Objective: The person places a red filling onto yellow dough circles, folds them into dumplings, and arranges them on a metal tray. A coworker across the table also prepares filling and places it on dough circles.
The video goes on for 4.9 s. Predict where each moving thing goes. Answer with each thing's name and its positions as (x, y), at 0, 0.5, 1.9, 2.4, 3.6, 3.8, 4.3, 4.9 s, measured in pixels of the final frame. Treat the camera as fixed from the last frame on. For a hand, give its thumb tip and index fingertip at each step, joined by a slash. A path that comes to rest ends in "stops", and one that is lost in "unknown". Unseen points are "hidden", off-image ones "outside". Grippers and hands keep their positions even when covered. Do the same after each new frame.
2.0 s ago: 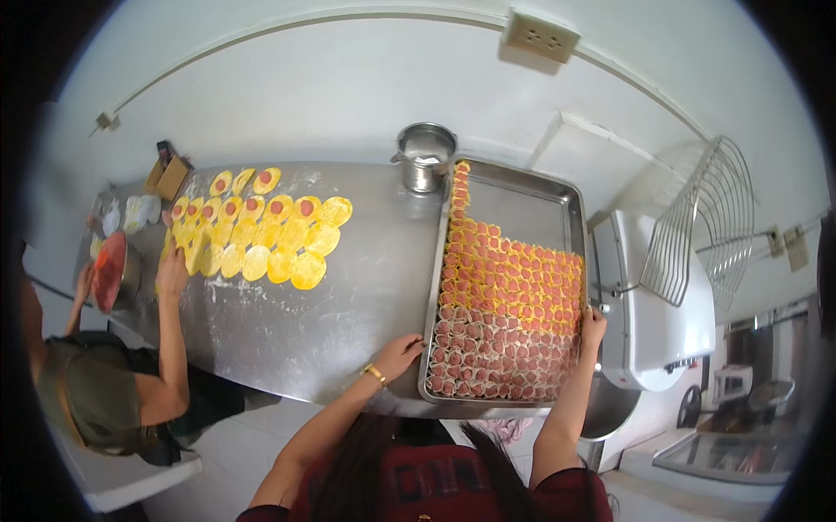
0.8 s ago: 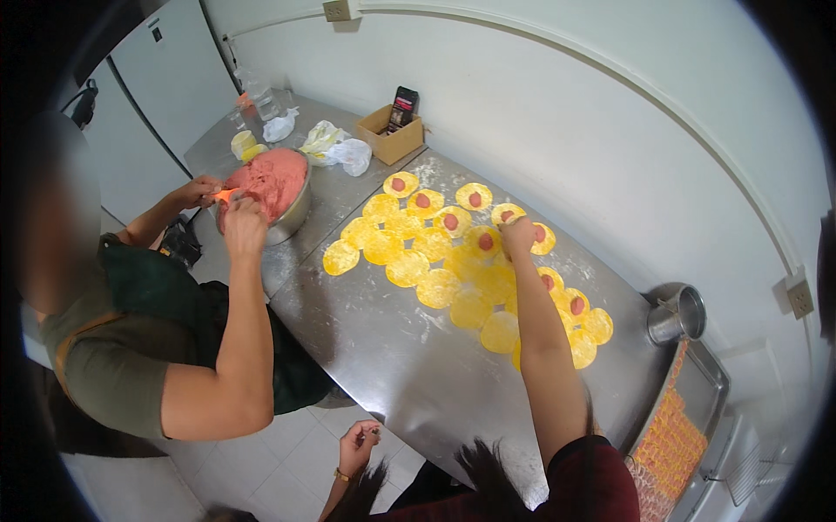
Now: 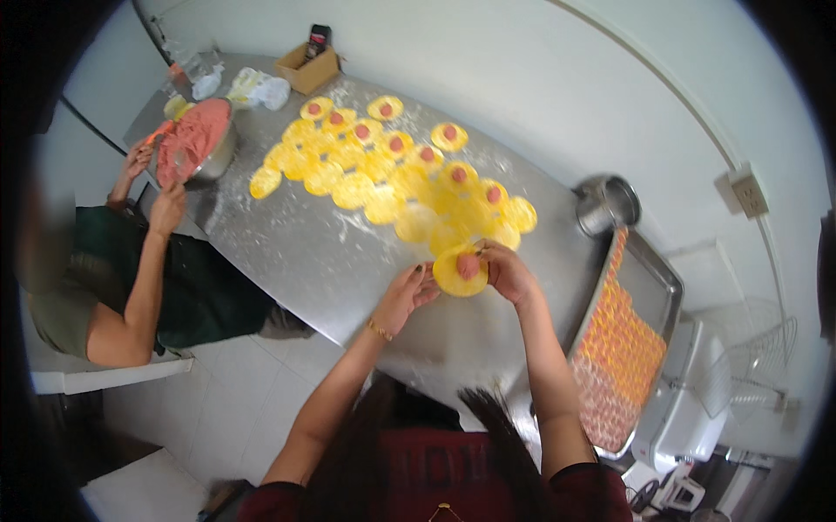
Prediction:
yellow dumpling wrapper with red filling: (461, 270) (469, 342) (463, 348) (476, 355) (475, 365) (472, 362) (476, 365) (481, 362)
left hand: (421, 269)/(434, 268) (452, 342)/(451, 331) (446, 353)/(448, 343) (460, 363)/(459, 348) (466, 369)/(461, 358) (467, 369)/(460, 357) (466, 370)/(464, 360) (470, 367)/(475, 354)
right hand: (482, 248)/(473, 247) (482, 348)/(487, 338) (471, 349)/(473, 337) (481, 362)/(482, 346) (484, 365)/(480, 356) (479, 365)/(475, 351) (487, 365)/(481, 354) (487, 367)/(486, 349)

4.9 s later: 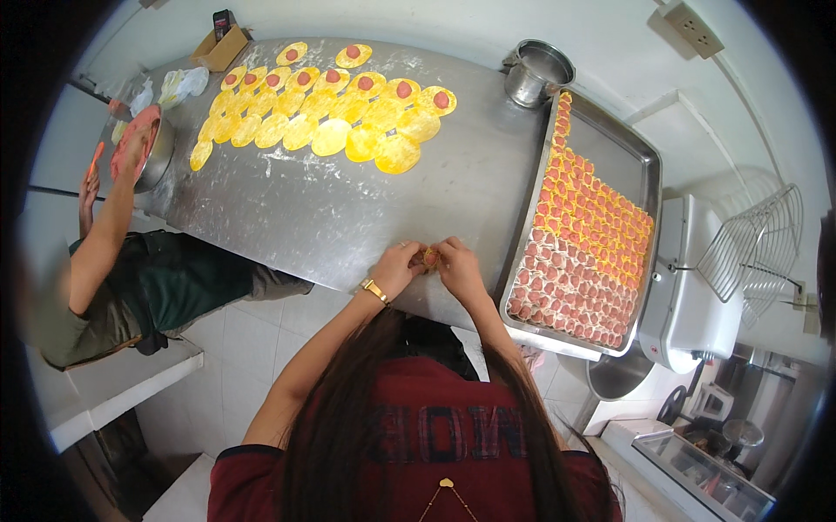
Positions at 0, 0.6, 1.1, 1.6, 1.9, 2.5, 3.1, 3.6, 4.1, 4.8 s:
yellow dumpling wrapper with red filling: (430, 258) (438, 257) (435, 255) (440, 249) (474, 244) (583, 168) (585, 170) (584, 172) hidden hidden
yellow dumpling wrapper with red filling: (353, 55) (353, 55) (353, 55) (353, 55) (353, 55) (353, 55) (353, 55) (353, 55) (353, 55) (394, 55)
left hand: (422, 268)/(424, 252) (428, 260)/(427, 249) (428, 258)/(428, 245) (426, 240)/(437, 239) (459, 236)/(469, 236) (402, 266)/(411, 264) (404, 271)/(415, 269) (386, 276)/(398, 273) (309, 244)/(316, 236) (278, 251)/(284, 243)
right hand: (439, 264)/(433, 244) (443, 258)/(441, 246) (442, 262)/(436, 243) (443, 255)/(439, 240) (481, 249)/(478, 233) (586, 167)/(583, 160) (589, 173)/(583, 165) (598, 175)/(590, 166) (419, 70)/(424, 68) (417, 49)/(415, 48)

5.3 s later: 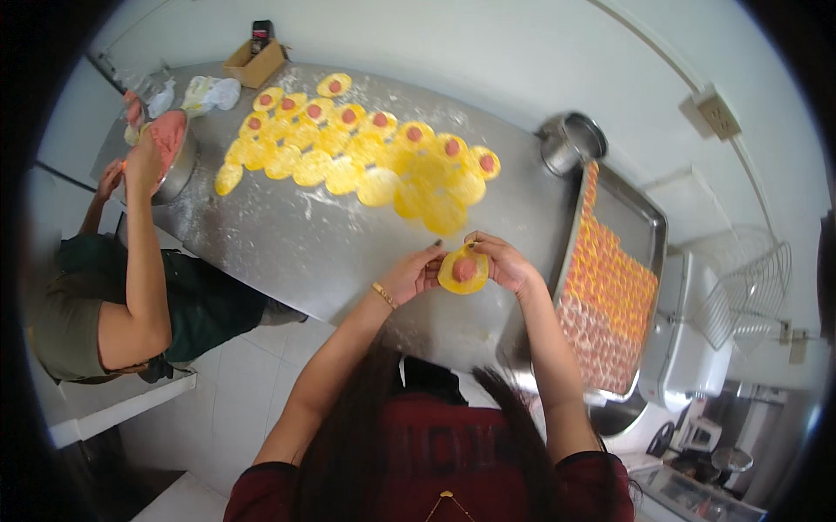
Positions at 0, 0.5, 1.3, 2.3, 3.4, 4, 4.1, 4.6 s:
yellow dumpling wrapper with red filling: (464, 270) (475, 302) (488, 297) (485, 315) (492, 324) (494, 318) stops
left hand: (437, 247)/(453, 257) (449, 298)/(452, 287) (469, 297)/(468, 290) (474, 318)/(470, 301) (478, 326)/(474, 314) (481, 324)/(473, 315) (484, 327)/(475, 316) (480, 320)/(489, 306)
right hand: (477, 243)/(465, 240) (490, 307)/(489, 295) (488, 311)/(494, 291) (490, 314)/(487, 302) (495, 326)/(493, 312) stops

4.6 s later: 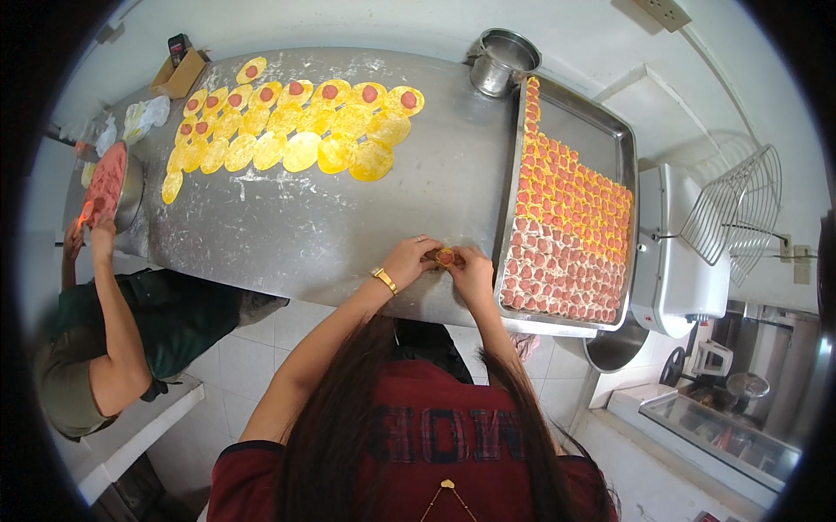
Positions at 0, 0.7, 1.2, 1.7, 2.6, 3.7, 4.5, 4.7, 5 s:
yellow dumpling wrapper with red filling: (444, 257) (446, 255) (447, 252) (449, 248) (472, 231) (572, 155) hidden hidden hidden
left hand: (434, 263)/(440, 246) (438, 259)/(437, 247) (437, 258)/(439, 244) (443, 255)/(445, 239) (398, 269)/(393, 256) (346, 346)/(340, 333) (298, 295)/(294, 284) (262, 295)/(260, 287) (245, 338)/(243, 332)
right hand: (451, 265)/(451, 252) (457, 265)/(456, 246) (452, 263)/(450, 243) (453, 256)/(451, 240) (478, 232)/(474, 221) (577, 158)/(569, 149) (535, 94)/(529, 77) (341, 62)/(334, 56) (277, 72)/(281, 66)

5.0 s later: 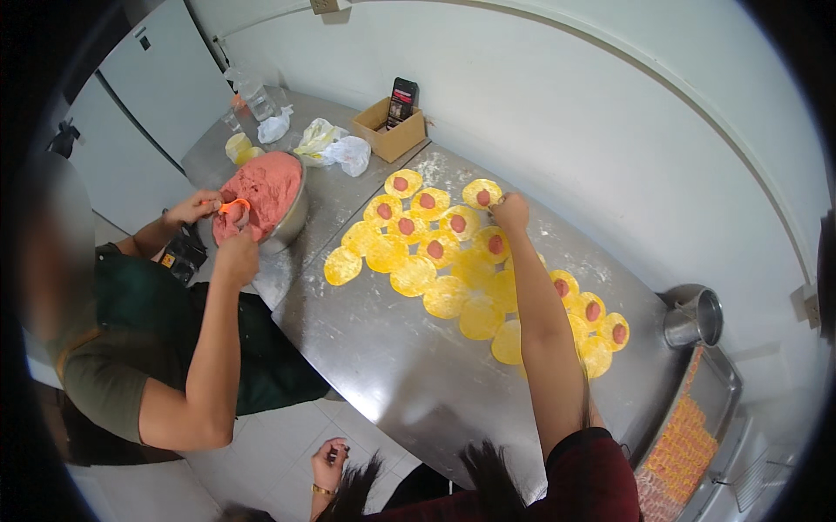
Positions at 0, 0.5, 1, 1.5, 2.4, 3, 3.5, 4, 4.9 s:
yellow dumpling wrapper with red filling: (482, 194) (526, 200) (576, 435) (573, 462) (569, 472) (571, 490) (570, 486) (579, 489) (571, 491)
left hand: (343, 448)/(343, 442) (353, 425)/(353, 418) (551, 409)/(562, 417) (548, 456)/(549, 447) (556, 442)/(553, 436) (552, 482)/(555, 480) (555, 475)/(560, 468) (564, 476)/(562, 471) (556, 484)/(561, 471)
right hand: (497, 204)/(502, 198) (540, 200)/(536, 199) (595, 411)/(589, 404) (575, 463)/(586, 453) (558, 476)/(570, 473) (565, 483)/(574, 475) (561, 480)/(569, 471) (568, 486)/(576, 476) (568, 487)/(576, 476)

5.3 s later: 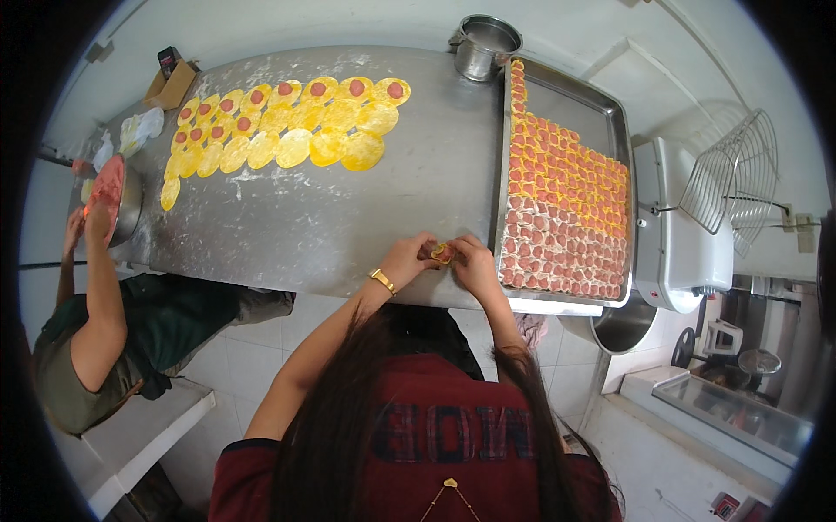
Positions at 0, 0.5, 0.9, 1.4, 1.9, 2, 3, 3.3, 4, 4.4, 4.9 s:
yellow dumpling wrapper with red filling: (441, 252) (444, 252) (443, 254) (444, 247) (447, 243) (446, 243) (450, 242) (448, 240) (437, 231) (438, 228) (564, 140)
left hand: (437, 260)/(432, 249) (438, 258)/(434, 245) (440, 261)/(435, 247) (439, 255)/(436, 244) (437, 251)/(436, 237) (438, 252)/(437, 237) (439, 249)/(435, 239) (436, 249)/(435, 240) (431, 239)/(426, 227) (434, 233)/(427, 225) (401, 259)/(396, 253)
right hand: (456, 258)/(451, 244) (455, 257)/(448, 242) (455, 258)/(448, 242) (450, 255)/(448, 236) (453, 250)/(452, 232) (452, 250)/(452, 233) (455, 250)/(454, 227) (453, 248)/(451, 227) (452, 233)/(442, 219) (448, 230)/(437, 219) (562, 145)/(567, 135)

